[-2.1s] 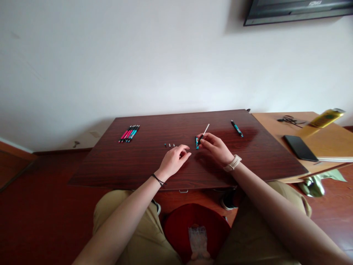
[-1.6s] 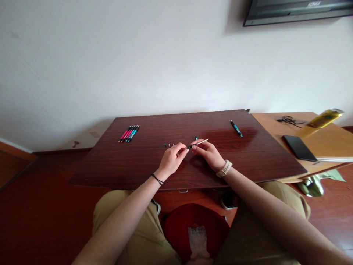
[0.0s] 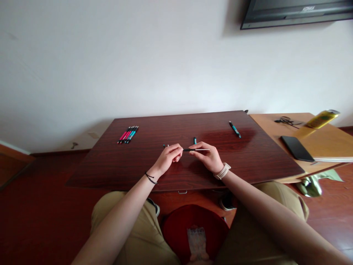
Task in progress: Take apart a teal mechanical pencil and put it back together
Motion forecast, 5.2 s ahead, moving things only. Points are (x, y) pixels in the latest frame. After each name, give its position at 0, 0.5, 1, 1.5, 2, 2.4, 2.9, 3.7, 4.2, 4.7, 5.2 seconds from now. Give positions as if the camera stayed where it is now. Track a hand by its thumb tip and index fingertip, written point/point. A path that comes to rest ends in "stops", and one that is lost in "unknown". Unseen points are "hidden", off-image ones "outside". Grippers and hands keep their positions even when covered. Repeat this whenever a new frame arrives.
thin white inner lead tube: (199, 149) (200, 149) (199, 149) (199, 148) (200, 147) (200, 146) (201, 145) (202, 144) (202, 144) (204, 141) (198, 145)
black pencil grip section: (187, 150) (188, 149) (188, 149) (187, 148) (188, 147) (189, 147) (190, 145) (191, 144) (191, 143) (193, 142) (187, 146)
small silver pencil tip cone: (182, 150) (182, 149) (183, 149) (178, 145) (167, 136) (161, 136) (168, 138) hidden hidden hidden hidden
left hand: (183, 148)/(180, 157) (183, 146)/(181, 154) (184, 147)/(182, 154) (178, 142)/(178, 146) (167, 138)/(167, 137) (160, 138)/(159, 136) (168, 138)/(167, 137) (177, 145)/(178, 145) (178, 147)/(178, 147) (178, 147)/(179, 146) (184, 149)/(186, 146)
right hand: (190, 153)/(190, 149) (191, 152)/(191, 148) (191, 152)/(191, 148) (191, 151)/(191, 148) (192, 150)/(192, 146) (192, 149)/(192, 146) (193, 148)/(194, 145) (193, 147)/(195, 144) (194, 146)/(195, 143) (196, 144)/(197, 141) (192, 147)/(189, 145)

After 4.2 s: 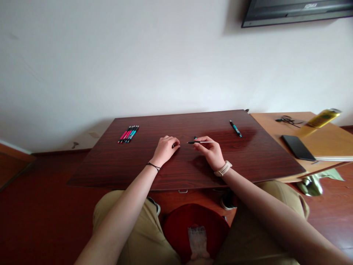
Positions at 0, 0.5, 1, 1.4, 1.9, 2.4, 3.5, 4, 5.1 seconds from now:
thin white inner lead tube: (203, 142) (205, 140) (199, 144) (211, 136) (201, 141) (197, 142) (195, 142) (196, 142) (196, 136)
black pencil grip section: (192, 142) (194, 141) (188, 145) (185, 143) (187, 145) (187, 147) (187, 147) (187, 147) (190, 143)
left hand: (179, 146)/(179, 146) (179, 146)/(180, 145) (185, 147)/(187, 145) (183, 145)/(183, 144) (183, 146)/(185, 145) (182, 147)/(187, 144) (184, 148)/(188, 140) (184, 149)/(188, 142) (183, 147)/(184, 144)
right hand: (195, 145)/(196, 142) (197, 143)/(197, 140) (194, 145)/(190, 143) (208, 136)/(201, 135) (193, 146)/(193, 140) (189, 153)/(189, 141) (189, 154)/(188, 138) (189, 153)/(188, 139) (191, 148)/(189, 134)

